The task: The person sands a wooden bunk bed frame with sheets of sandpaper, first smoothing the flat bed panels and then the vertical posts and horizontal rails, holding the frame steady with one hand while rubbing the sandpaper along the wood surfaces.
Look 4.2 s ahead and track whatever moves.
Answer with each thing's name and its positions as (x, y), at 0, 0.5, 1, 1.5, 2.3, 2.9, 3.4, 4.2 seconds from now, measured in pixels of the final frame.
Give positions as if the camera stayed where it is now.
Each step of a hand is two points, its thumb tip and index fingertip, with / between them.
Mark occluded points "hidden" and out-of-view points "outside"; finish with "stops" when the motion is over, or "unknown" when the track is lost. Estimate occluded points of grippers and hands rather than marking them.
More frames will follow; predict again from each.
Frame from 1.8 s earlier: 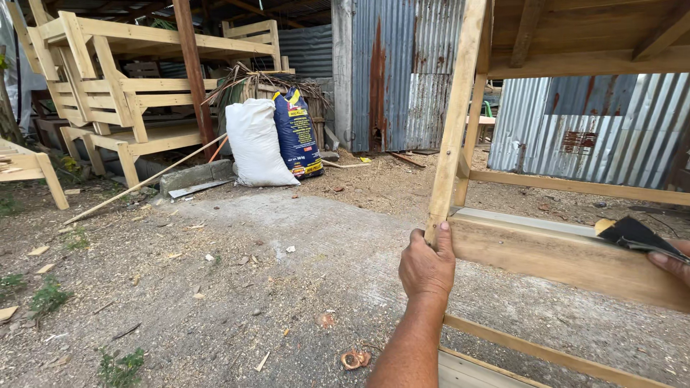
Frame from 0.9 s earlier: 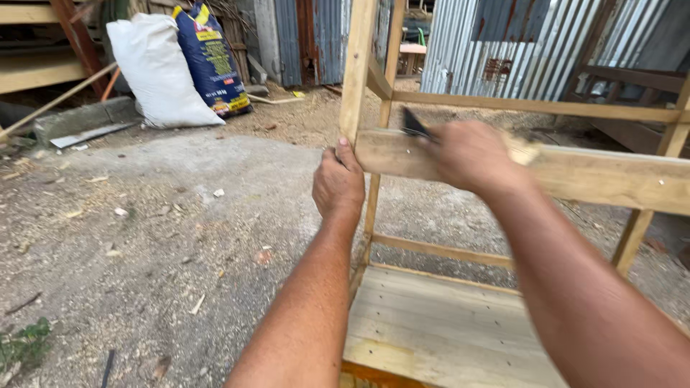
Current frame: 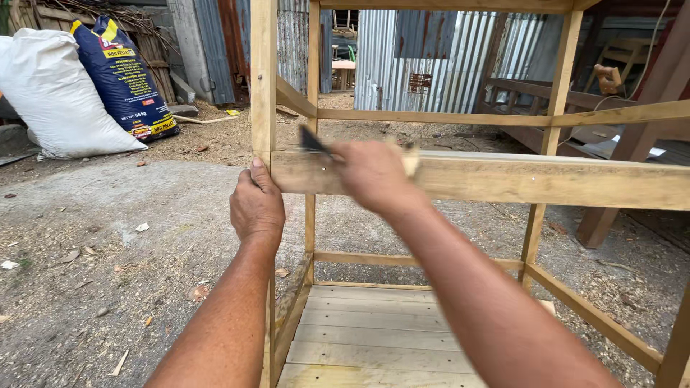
folded black and tan sandpaper sheet: (361, 151) (452, 157) (620, 163) (664, 157) (659, 193) outside (609, 179) (627, 188)
left hand: (258, 148)/(264, 172) (253, 149)/(268, 176) (254, 147)/(262, 175) (256, 150)/(270, 179) (255, 161)/(266, 187) stops
right hand: (326, 157)/(320, 155) (410, 163)/(408, 152) (590, 170)/(586, 174) (659, 164)/(667, 174) (604, 192)/(627, 157) (657, 182)/(689, 161) (633, 166)/(611, 158) (592, 209)/(611, 173)

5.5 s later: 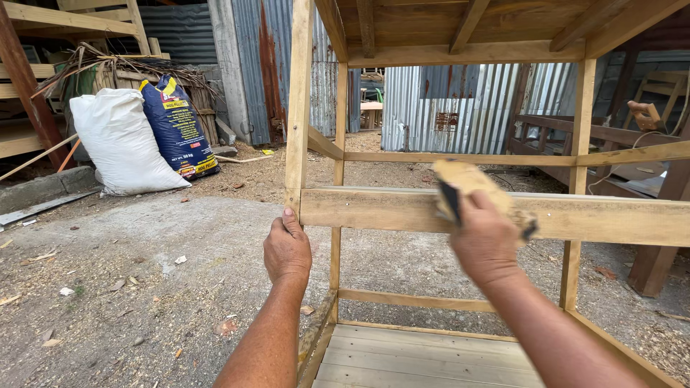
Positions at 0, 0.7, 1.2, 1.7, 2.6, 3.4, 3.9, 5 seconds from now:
folded black and tan sandpaper sheet: (480, 196) (467, 195) (391, 201) (425, 204) (387, 193) (375, 197) (446, 208) (429, 192)
right hand: (459, 208)/(463, 199) (444, 198)/(447, 181) (370, 207)/(368, 204) (392, 192)/(407, 185) (364, 192)/(362, 189) (351, 194)/(353, 194) (419, 199)/(422, 200) (403, 197)/(405, 190)

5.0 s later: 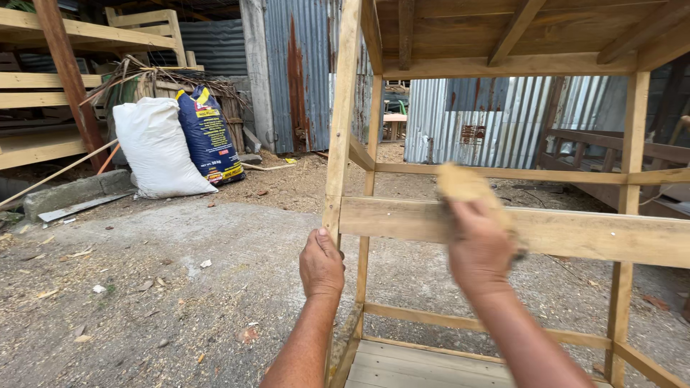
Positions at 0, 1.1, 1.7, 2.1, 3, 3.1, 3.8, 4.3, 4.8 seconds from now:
folded black and tan sandpaper sheet: (477, 205) outside outside outside outside outside outside outside outside
right hand: (447, 209)/(449, 202) (674, 223)/(678, 234) (689, 222)/outside outside outside outside outside outside outside

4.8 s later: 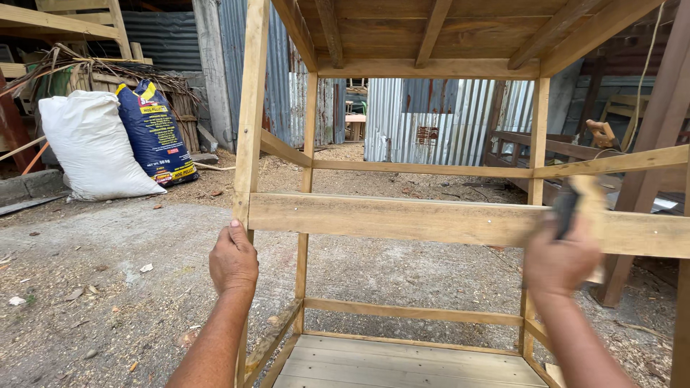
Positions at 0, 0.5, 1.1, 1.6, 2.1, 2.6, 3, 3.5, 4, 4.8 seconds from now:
folded black and tan sandpaper sheet: (578, 216) (642, 214) (388, 205) (597, 209) (373, 191) (491, 199) (292, 191) (451, 203) (283, 209) (389, 210)
right hand: (555, 205)/(554, 210) (618, 204)/(622, 211) (366, 213)/(363, 213) (568, 199)/(564, 217) (350, 194)/(355, 195) (469, 192)/(468, 210) (267, 197)/(271, 200) (424, 198)/(430, 214) (265, 226)/(268, 222) (361, 215)/(368, 213)

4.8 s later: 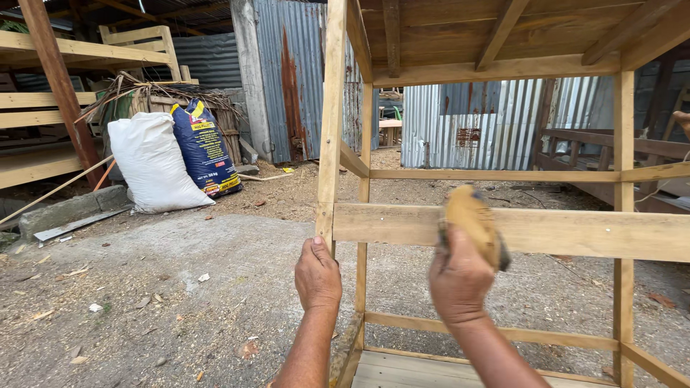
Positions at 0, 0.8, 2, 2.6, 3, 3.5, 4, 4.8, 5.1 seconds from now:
folded black and tan sandpaper sheet: (474, 226) (563, 241) (687, 218) (355, 208) (609, 217) (585, 222) outside outside outside
left hand: (316, 235)/(324, 247) (316, 243)/(327, 252) (313, 245)/(322, 255) (313, 244)/(323, 260) (311, 248)/(319, 264) (315, 244)/(315, 262) (312, 245)/(313, 263) (311, 246)/(313, 266) (312, 245)/(313, 260)
right hand: (444, 232)/(449, 229) (525, 249)/(538, 258) (664, 223)/(659, 228) (329, 220)/(332, 217) (583, 221)/(584, 232) (553, 225)/(556, 242) outside outside outside

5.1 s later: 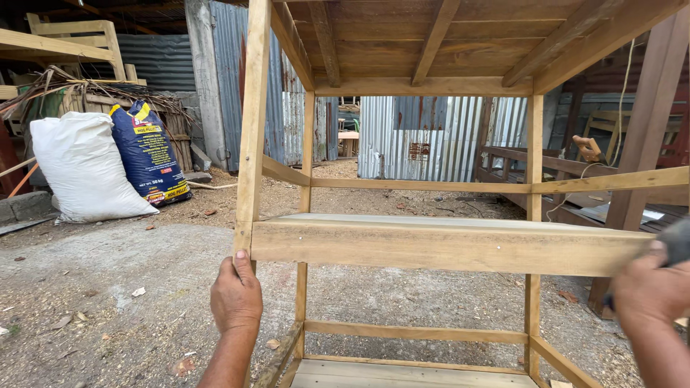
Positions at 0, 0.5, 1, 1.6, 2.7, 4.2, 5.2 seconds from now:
folded black and tan sandpaper sheet: (671, 246) (386, 220) (385, 224) (446, 230) (293, 228) (330, 227) (385, 223)
left hand: (241, 251)/(245, 267) (243, 252)/(252, 264) (246, 254)/(256, 267) (241, 267)/(247, 276) (239, 267)/(246, 277) (241, 257)/(251, 270) (241, 255)/(248, 265)
right hand: (658, 236)/(661, 242) (357, 222)/(360, 224) (366, 238)/(359, 230) (431, 229)/(433, 241) (268, 218)/(272, 227) (305, 226)/(309, 234) (364, 225)/(368, 234)

